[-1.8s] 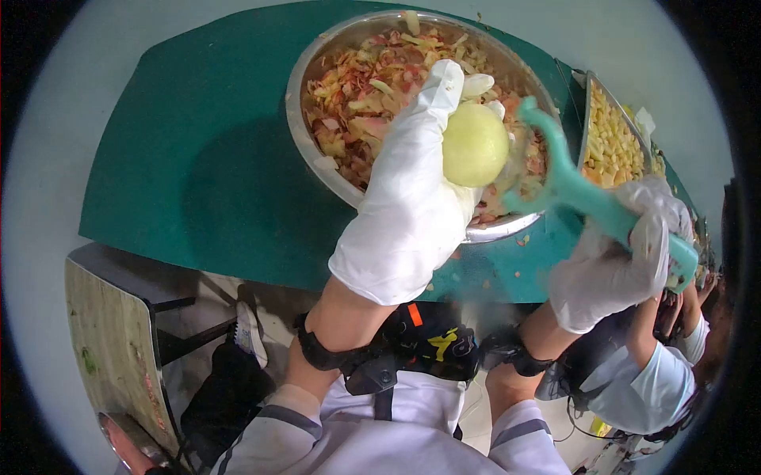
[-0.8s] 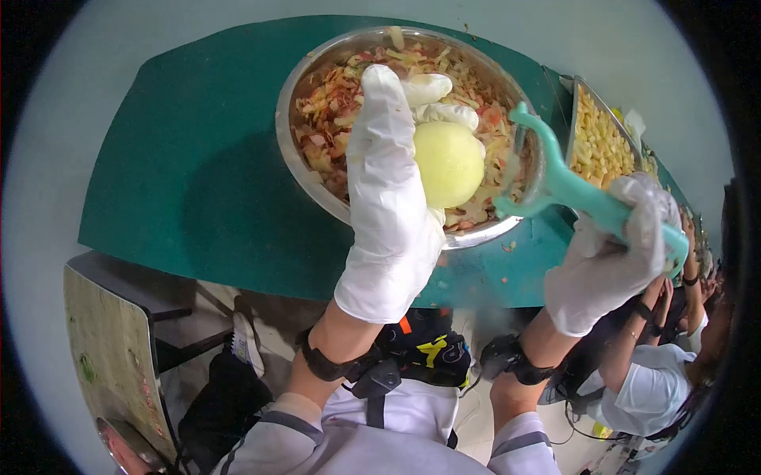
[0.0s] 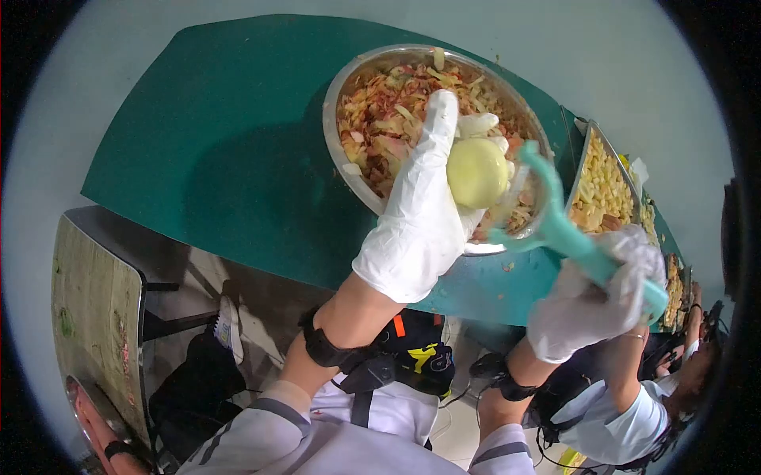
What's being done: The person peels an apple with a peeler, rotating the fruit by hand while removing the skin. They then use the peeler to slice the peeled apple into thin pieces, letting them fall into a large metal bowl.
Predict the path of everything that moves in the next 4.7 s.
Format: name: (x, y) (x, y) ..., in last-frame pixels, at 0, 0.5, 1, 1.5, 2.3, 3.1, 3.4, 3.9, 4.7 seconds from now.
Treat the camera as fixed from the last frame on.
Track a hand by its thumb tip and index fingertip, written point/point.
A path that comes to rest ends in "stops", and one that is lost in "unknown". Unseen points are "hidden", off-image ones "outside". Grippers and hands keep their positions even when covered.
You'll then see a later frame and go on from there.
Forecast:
peeled apple: (478, 172) (480, 180) (478, 183) (483, 178) (473, 153) (479, 152) (472, 159) (467, 168) (478, 178)
teal Y-shaped peeler: (564, 234) (537, 225) (577, 224) (559, 219) (564, 214) (563, 206) (536, 219) (524, 213) (543, 226)
left hand: (431, 101)/(481, 123) (463, 113)/(493, 134) (453, 111)/(482, 128) (459, 105)/(488, 134) (450, 115)/(474, 107) (443, 106)/(485, 113) (452, 112)/(494, 126) (443, 104)/(486, 123) (476, 145)/(490, 128)
right hand: (610, 256)/(608, 243) (590, 244)/(608, 228) (607, 241)/(613, 228) (580, 249)/(599, 228) (604, 239)/(604, 218) (599, 224)/(595, 214) (570, 241)/(576, 226) (557, 227)/(566, 228) (588, 240)/(588, 231)

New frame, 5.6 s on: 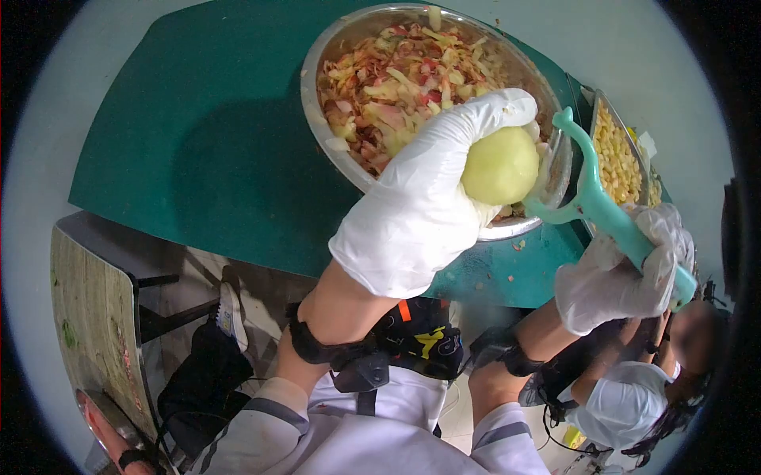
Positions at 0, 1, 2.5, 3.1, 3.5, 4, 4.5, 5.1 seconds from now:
peeled apple: (499, 164) (519, 204) (503, 83) (544, 150) (526, 134) (503, 115) (459, 116) (468, 131)
teal Y-shaped peeler: (597, 205) (582, 230) (619, 200) (646, 235) (634, 231) (591, 212) (593, 213) (586, 209)
left hand: (487, 111)/(511, 102) (526, 133)/(543, 148) (482, 69)/(490, 58) (573, 182)/(564, 85) (494, 72)/(527, 75) (456, 74)/(493, 66) (445, 59)/(461, 57) (445, 71)/(470, 68)
right hand: (621, 221)/(641, 223) (680, 186)/(687, 172) (675, 216)/(663, 200) (694, 273)/(688, 245) (681, 271)/(671, 243) (650, 242)/(634, 224) (650, 247)/(638, 221) (636, 244)/(627, 252)

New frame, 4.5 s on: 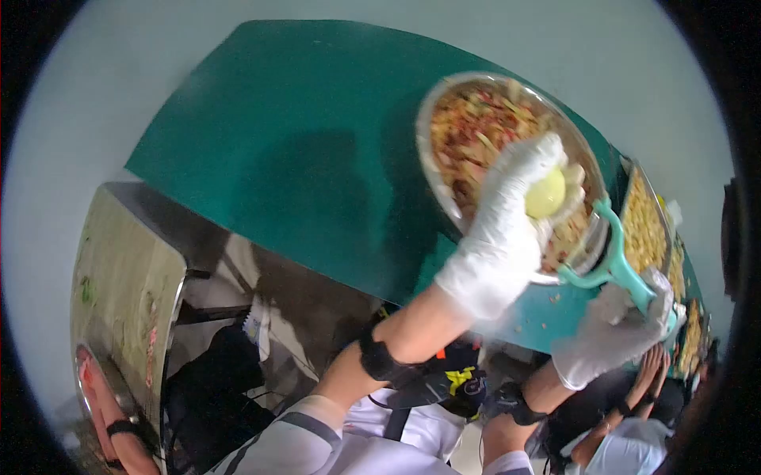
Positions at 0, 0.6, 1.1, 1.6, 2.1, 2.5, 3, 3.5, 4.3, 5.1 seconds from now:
peeled apple: (543, 191) (543, 200) (548, 201) (569, 231) (581, 236) (542, 188) (558, 191) (554, 187) (574, 219) (574, 229)
teal Y-shaped peeler: (618, 268) (614, 265) (600, 256) (638, 288) (628, 285) (605, 278) (606, 281) (602, 278) (624, 270) (604, 279)
left hand: (543, 150)/(549, 148) (537, 156)/(549, 152) (536, 149)/(553, 157) (552, 152)/(570, 157) (584, 171)/(586, 161) (523, 140)/(533, 151) (569, 148)/(546, 133) (546, 136)/(556, 156) (579, 169)/(583, 174) (590, 181)/(592, 187)
right hand: (657, 293)/(650, 274) (647, 291)/(641, 297) (627, 258)/(635, 266) (673, 320)/(672, 293) (669, 300)/(664, 290) (653, 289)/(638, 277) (650, 293)/(637, 284) (640, 298)/(630, 289) (650, 272)/(653, 271) (652, 283)/(650, 288)

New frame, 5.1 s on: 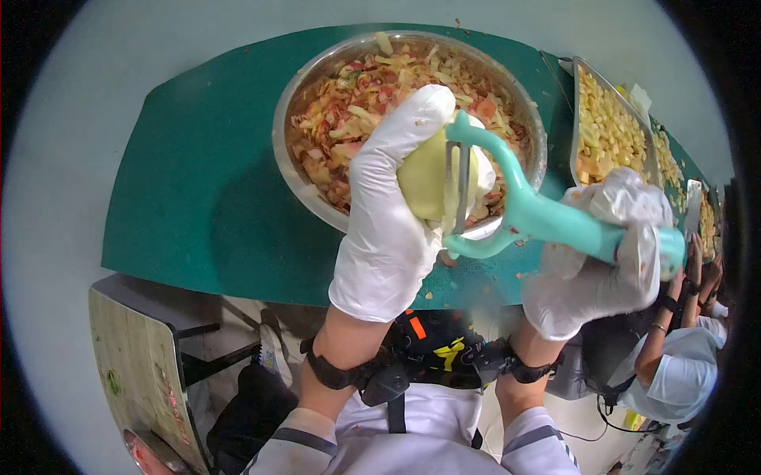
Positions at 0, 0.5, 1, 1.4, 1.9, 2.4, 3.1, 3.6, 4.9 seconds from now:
peeled apple: (436, 175) (428, 158) (409, 149) (410, 130) (408, 131) (422, 143) (433, 141) (451, 146) (511, 228)
teal Y-shaped peeler: (535, 215) (603, 173) (550, 143) (560, 157) (602, 142) (580, 143) (518, 194) (610, 197) (603, 272)
left hand: (421, 103)/(448, 106) (402, 93)/(442, 109) (378, 91)/(414, 103) (374, 96)/(412, 99) (451, 104)/(423, 92) (369, 108)/(394, 79) (378, 103)/(433, 88) (509, 178)/(473, 88) (537, 240)/(545, 180)
right hand: (613, 197)/(614, 203) (635, 178)/(634, 168) (619, 138)/(608, 140) (605, 159)/(597, 163) (648, 158)/(635, 155) (648, 173)/(619, 147) (569, 210)/(583, 188) (668, 205)/(649, 181) (666, 252)/(655, 241)

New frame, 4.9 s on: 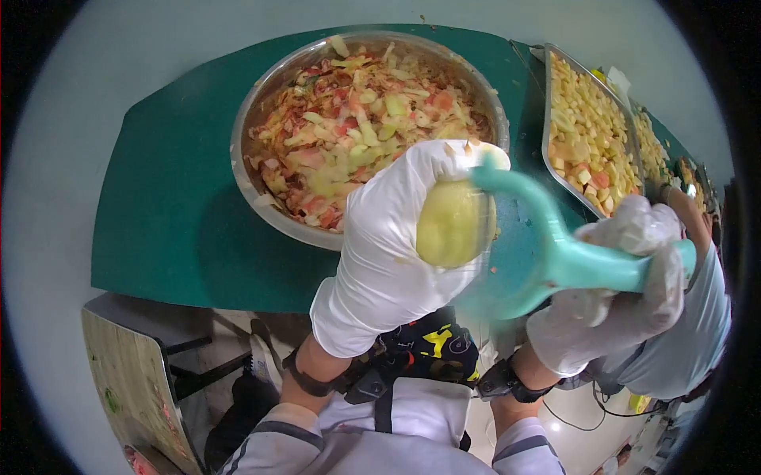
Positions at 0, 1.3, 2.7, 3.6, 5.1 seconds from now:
peeled apple: (454, 222) (367, 136) (357, 205) (354, 164) (369, 173)
teal Y-shaped peeler: (568, 262) (535, 181) (530, 240) (524, 216) (479, 200)
left hand: (488, 233)/(487, 167) (282, 119)/(377, 87) (237, 128)/(365, 104) (296, 108)/(366, 93) (334, 125)/(375, 101)
right hand: (643, 236)/(629, 224) (607, 192)/(580, 168) (639, 246)/(607, 213) (612, 223)/(583, 198) (565, 196)/(561, 174)

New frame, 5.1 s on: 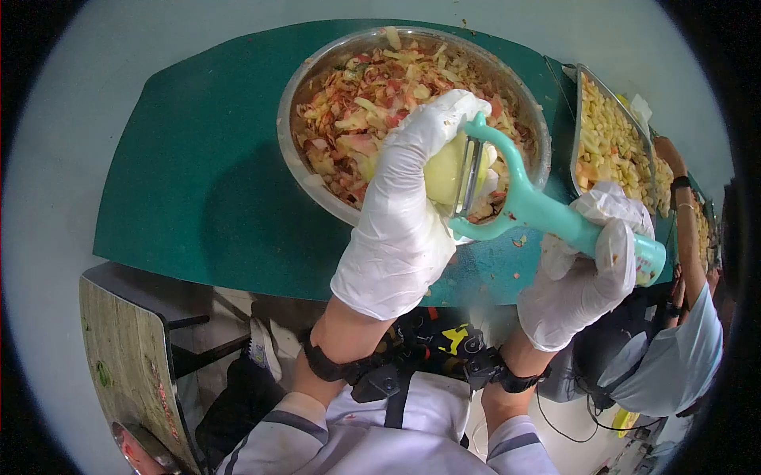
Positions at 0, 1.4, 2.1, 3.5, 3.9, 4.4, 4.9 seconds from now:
peeled apple: (453, 167) (414, 178) (410, 172) (469, 191) (451, 171) (438, 155) (439, 162)
teal Y-shaped peeler: (535, 208) (510, 213) (534, 228) (547, 227) (525, 193) (576, 197) (523, 209)
left hand: (436, 114)/(460, 99) (400, 134)/(401, 101) (379, 125)/(392, 95) (466, 132)/(488, 124) (431, 110)/(457, 100) (421, 101)/(440, 93) (419, 126)/(424, 99)
right hand: (609, 214)/(606, 195) (597, 218)/(567, 223) (616, 235)/(591, 223) (632, 172)/(644, 171) (563, 201)/(582, 195) (634, 217)/(614, 201) (599, 236)/(568, 215)

